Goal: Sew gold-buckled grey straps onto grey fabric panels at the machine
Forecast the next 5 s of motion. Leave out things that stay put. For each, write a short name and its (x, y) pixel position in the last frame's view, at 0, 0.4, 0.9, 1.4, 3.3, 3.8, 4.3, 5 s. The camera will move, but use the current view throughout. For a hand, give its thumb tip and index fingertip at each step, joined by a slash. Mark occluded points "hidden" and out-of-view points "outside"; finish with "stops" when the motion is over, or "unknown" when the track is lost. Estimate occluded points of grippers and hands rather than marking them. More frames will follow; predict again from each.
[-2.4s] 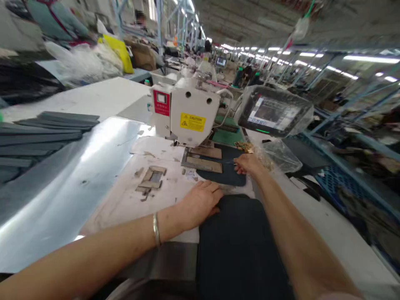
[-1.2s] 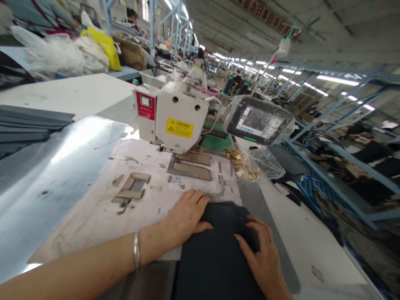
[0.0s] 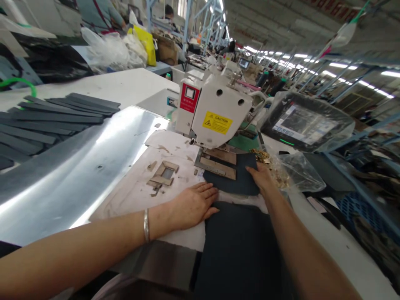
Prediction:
grey fabric strap: hidden hidden hidden hidden hidden (16, 139) (45, 116) (194, 189)
gold buckle: hidden hidden hidden hidden hidden hidden (236, 181) (224, 181)
left hand: (219, 210)/(221, 196) (212, 201)/(211, 187) (211, 195)/(213, 187) (212, 193)/(211, 190) (211, 196)/(208, 193) (37, 142)/(60, 143) (81, 127)/(84, 131) (217, 184)/(216, 180)
right hand: (246, 166)/(245, 163) (238, 164)/(237, 159) (248, 170)/(250, 161) (246, 193)/(241, 192) unknown

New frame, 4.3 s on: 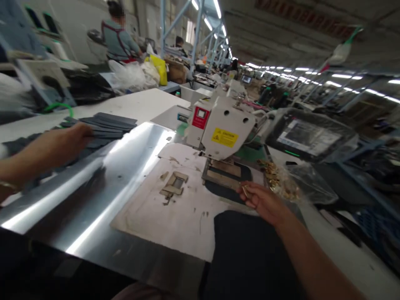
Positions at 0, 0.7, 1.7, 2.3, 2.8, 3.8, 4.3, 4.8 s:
grey fabric strap: (88, 133) (206, 198) (211, 196) (225, 186) (230, 184) (232, 176) stops
gold buckle: (245, 192) (234, 191) (238, 186) (238, 189) (241, 187) (243, 178) (243, 181) (247, 180)
left hand: (112, 141)/(113, 145) (227, 194)/(226, 190) (223, 187)/(223, 193) (221, 187)/(223, 185) (229, 190)/(234, 177) (230, 187)/(228, 174) stops
right hand: (247, 188)/(245, 187) (232, 189)/(232, 192) (236, 188)/(236, 192) (237, 190)/(233, 190) (240, 184)/(240, 188) (237, 176)/(245, 179) (236, 178)/(245, 182) (241, 177)/(247, 177)

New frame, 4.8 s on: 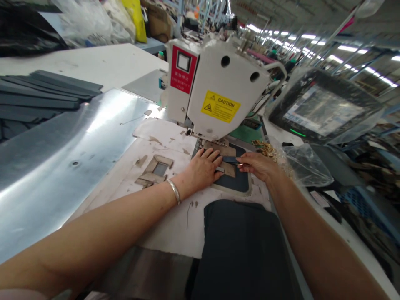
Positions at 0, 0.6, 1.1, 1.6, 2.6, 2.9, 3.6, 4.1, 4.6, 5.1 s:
grey fabric strap: (226, 159) (227, 160) (227, 159) (227, 161) (219, 157) (217, 156) (191, 147) (197, 147) (214, 153) (219, 154)
gold buckle: (241, 163) (240, 164) (240, 163) (235, 164) (238, 165) (235, 164) (209, 155) (215, 155) (232, 160) (238, 161)
left hand: (223, 172)/(223, 158) (222, 172)/(223, 158) (223, 173)/(223, 158) (225, 174)/(228, 162) (209, 167)/(202, 154) (206, 166)/(198, 153) (178, 156)/(170, 145) (184, 155)/(177, 143) (196, 163)/(194, 152) (214, 177)/(208, 170)
right hand: (234, 160)/(241, 160) (233, 161)/(242, 161) (236, 161)/(243, 161) (234, 162)/(238, 164) (236, 163)/(239, 165) (234, 163)/(235, 165) (209, 155)/(209, 157) (212, 153)/(214, 155) (231, 159)/(233, 160) (237, 160)/(239, 162)

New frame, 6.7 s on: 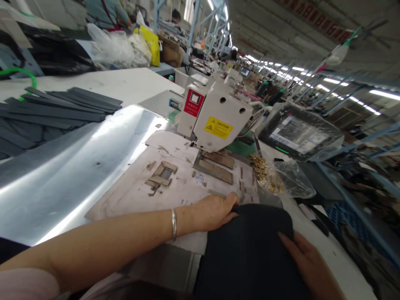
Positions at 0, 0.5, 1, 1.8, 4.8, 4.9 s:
grey fabric panel: (250, 246) (232, 204) (221, 178) (219, 175) (219, 172) (219, 172)
left hand: (234, 217)/(235, 204) (217, 215)/(218, 201) (209, 207)/(208, 191) (208, 197)/(208, 195) unknown

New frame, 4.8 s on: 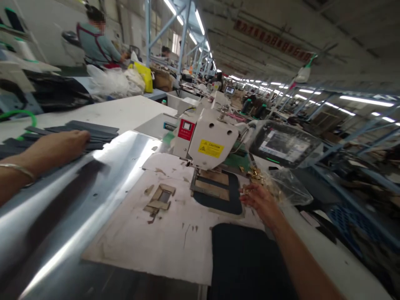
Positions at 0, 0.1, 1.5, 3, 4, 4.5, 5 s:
grey fabric strap: hidden (112, 143) (218, 196) (216, 197) (202, 199) (224, 204) (224, 186)
gold buckle: (243, 191) (241, 190) (228, 196) (234, 197) (224, 198) (232, 209) (234, 187)
right hand: (247, 190)/(248, 188) (245, 192)/(247, 190) (228, 206)/(221, 194) (232, 197)/(228, 199) (229, 204)/(223, 198) (232, 204)/(228, 208) (231, 184)/(238, 189)

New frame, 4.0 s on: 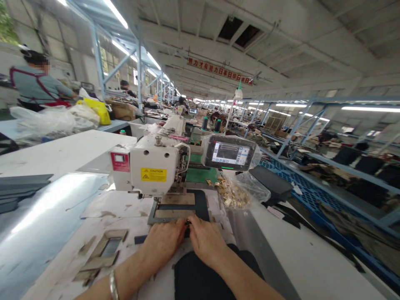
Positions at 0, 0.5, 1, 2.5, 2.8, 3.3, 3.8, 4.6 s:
grey fabric strap: (164, 232) (189, 230) (188, 208) (185, 207) (186, 206) (186, 208) (186, 208) (183, 208)
gold buckle: (188, 223) (198, 233) (198, 207) (197, 206) (199, 204) (199, 208) stops
left hand: (182, 226)/(182, 228) (191, 228)/(193, 224) (188, 230)/(187, 207) (185, 226)/(180, 207) (185, 225)/(179, 206) (185, 226)/(179, 206) (184, 226)/(179, 207) (169, 227)/(168, 214)
right hand: (193, 228)/(187, 224) (197, 227)/(193, 233) (192, 204)/(203, 207) (194, 207)/(199, 209) (194, 203)/(198, 203) (196, 205)/(200, 203) stops

